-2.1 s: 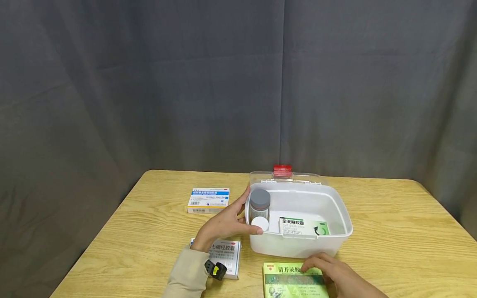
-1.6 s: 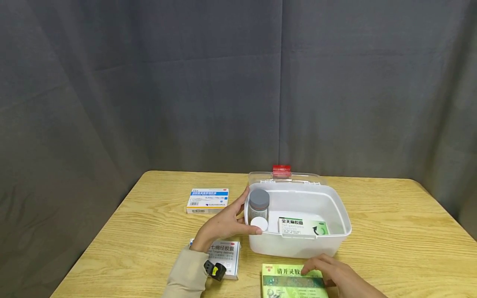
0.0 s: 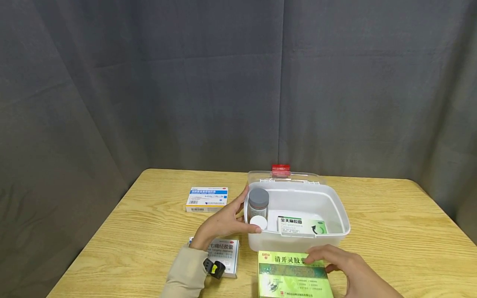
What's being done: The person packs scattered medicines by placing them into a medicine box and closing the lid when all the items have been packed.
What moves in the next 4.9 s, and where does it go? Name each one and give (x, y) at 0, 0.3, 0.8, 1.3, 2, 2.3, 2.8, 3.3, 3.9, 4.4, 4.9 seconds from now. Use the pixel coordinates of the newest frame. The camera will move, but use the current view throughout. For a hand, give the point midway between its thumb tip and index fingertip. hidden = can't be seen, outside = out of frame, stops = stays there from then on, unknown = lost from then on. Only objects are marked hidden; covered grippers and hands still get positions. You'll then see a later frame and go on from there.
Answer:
green medicine carton: (294, 276) (297, 270) (303, 257) (306, 249) (307, 228) (307, 223) (307, 218) (307, 212) (305, 207) (303, 210) (297, 214)
right hand: (306, 273) (308, 266) (317, 257) (320, 251) (321, 233) (320, 229) (319, 222) (318, 216) (315, 212) (313, 213) (307, 215)

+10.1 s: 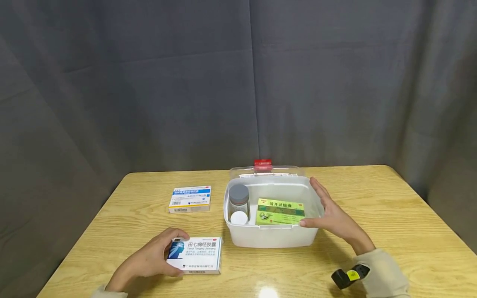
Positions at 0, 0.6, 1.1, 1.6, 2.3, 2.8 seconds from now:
white medicine carton with blue head picture: (194, 255) (193, 250) (188, 246) (185, 235) (191, 218) (204, 209)
left hand: (192, 251) (188, 247) (183, 240) (179, 231) (184, 218) (197, 210)

